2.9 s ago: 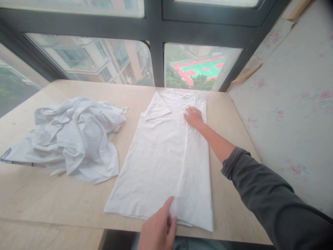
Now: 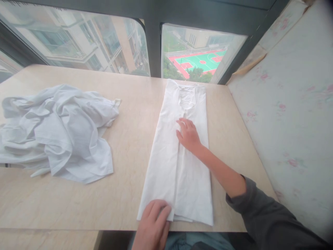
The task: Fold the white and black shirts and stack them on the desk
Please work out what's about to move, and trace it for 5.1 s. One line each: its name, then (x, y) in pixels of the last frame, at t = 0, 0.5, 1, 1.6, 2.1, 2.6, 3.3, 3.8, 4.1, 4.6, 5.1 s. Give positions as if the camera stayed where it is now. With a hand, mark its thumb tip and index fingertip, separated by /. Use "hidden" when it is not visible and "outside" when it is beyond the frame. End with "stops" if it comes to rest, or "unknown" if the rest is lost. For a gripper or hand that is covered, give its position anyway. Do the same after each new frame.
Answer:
plain white T-shirt: (180, 147) (181, 143) (185, 142) (190, 147) (191, 148) (191, 148) (191, 158) (200, 176) (201, 162) (190, 145) (188, 144)
left hand: (164, 218)/(173, 211) (170, 213)/(176, 213) (184, 212)/(189, 211) (188, 219)/(191, 217) (188, 220)/(190, 222) (188, 221)/(191, 219) (159, 242)/(173, 235) unknown
right hand: (178, 131)/(175, 122) (194, 209)/(187, 192) (207, 208)/(200, 190) (201, 215)/(196, 210) (205, 217)/(200, 216) (207, 223)/(199, 217) (234, 235)/(220, 230) (267, 249)/(259, 246) (233, 148)/(229, 143) (212, 132)/(210, 126) (213, 135)/(210, 126)

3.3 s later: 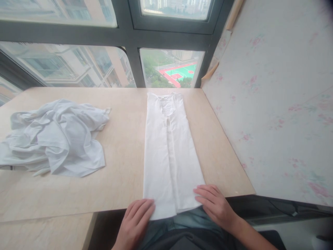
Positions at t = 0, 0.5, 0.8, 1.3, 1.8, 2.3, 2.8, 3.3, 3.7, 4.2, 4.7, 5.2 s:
plain white T-shirt: (170, 147) (173, 155) (173, 143) (169, 137) (169, 136) (167, 133) (167, 133) (169, 146) (171, 150) (169, 140) stops
right hand: (205, 201)/(194, 199) (218, 195)/(212, 195) (196, 132)/(194, 129) (187, 126)/(186, 121) (189, 128)/(186, 121) (197, 166)/(190, 162) (199, 156)/(191, 155) (212, 169)/(204, 167) (210, 148)/(208, 145) (185, 122)/(184, 117) (174, 140)/(173, 131) (166, 154)/(167, 142)

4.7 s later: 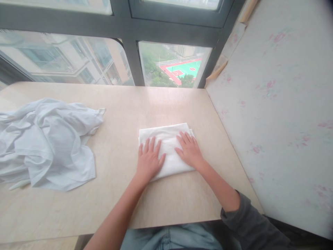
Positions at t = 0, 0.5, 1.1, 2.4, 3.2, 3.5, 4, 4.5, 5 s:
plain white T-shirt: (168, 149) (170, 153) (192, 114) (197, 113) stops
white sleeveless shirt with black lettering: (52, 140) (52, 140) (52, 140) (52, 140) (75, 145) (129, 175) (141, 175) (153, 178) (160, 183)
left hand: (165, 154)/(163, 141) (141, 154)/(143, 149) (144, 160)/(147, 157) (130, 159)/(131, 153) (108, 160)/(107, 158) (182, 223)/(191, 218) (83, 171)/(80, 168) (203, 233)/(204, 233) (144, 190)/(148, 181)
right hand: (175, 148)/(174, 137) (165, 166)/(167, 151) (185, 128)/(187, 120) (169, 164)/(168, 152) (166, 169)/(165, 157) (188, 159)/(180, 157) (174, 175)/(170, 170) (180, 166)/(178, 162) (179, 170)/(175, 164)

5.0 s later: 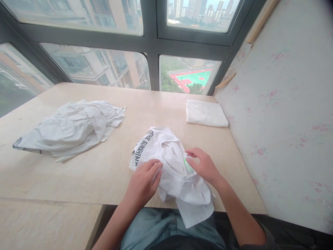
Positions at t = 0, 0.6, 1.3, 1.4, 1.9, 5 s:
white sleeveless shirt with black lettering: (171, 170) (173, 170) (173, 170) (180, 169) (177, 160) (168, 151)
left hand: (158, 171)/(162, 165) (184, 136)/(187, 139) (168, 123)/(172, 123) (159, 117)/(164, 117) (136, 125)/(143, 118) (117, 169)/(112, 166)
right hand: (188, 159)/(185, 155) (175, 206)/(164, 187) (204, 197)/(202, 196) (214, 187)/(218, 188) (225, 125)/(222, 117) (219, 139)/(218, 138)

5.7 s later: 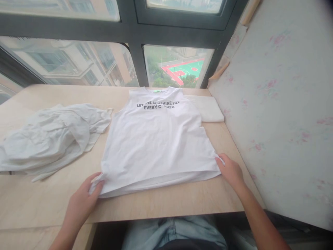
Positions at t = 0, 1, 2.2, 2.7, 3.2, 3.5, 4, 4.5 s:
left hand: (102, 181)/(100, 176) (95, 206)/(97, 198) unknown
right hand: (218, 159)/(217, 158) (229, 176)/(222, 168) (235, 168)/(234, 164) (235, 175)/(232, 176) (230, 174)/(228, 172) (230, 180)/(226, 170) (232, 164)/(228, 162) (232, 161)/(230, 160)

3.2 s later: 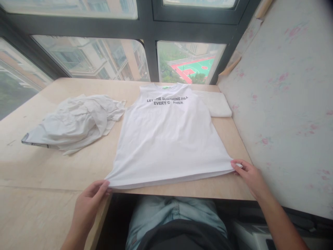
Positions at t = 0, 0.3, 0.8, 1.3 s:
left hand: (108, 183)/(108, 182) (113, 186)/(111, 176) (106, 172)/(106, 172) (105, 168)/(105, 166)
right hand: (233, 164)/(231, 163) (232, 169)/(229, 161) (236, 155)/(232, 153) (235, 152)/(234, 152)

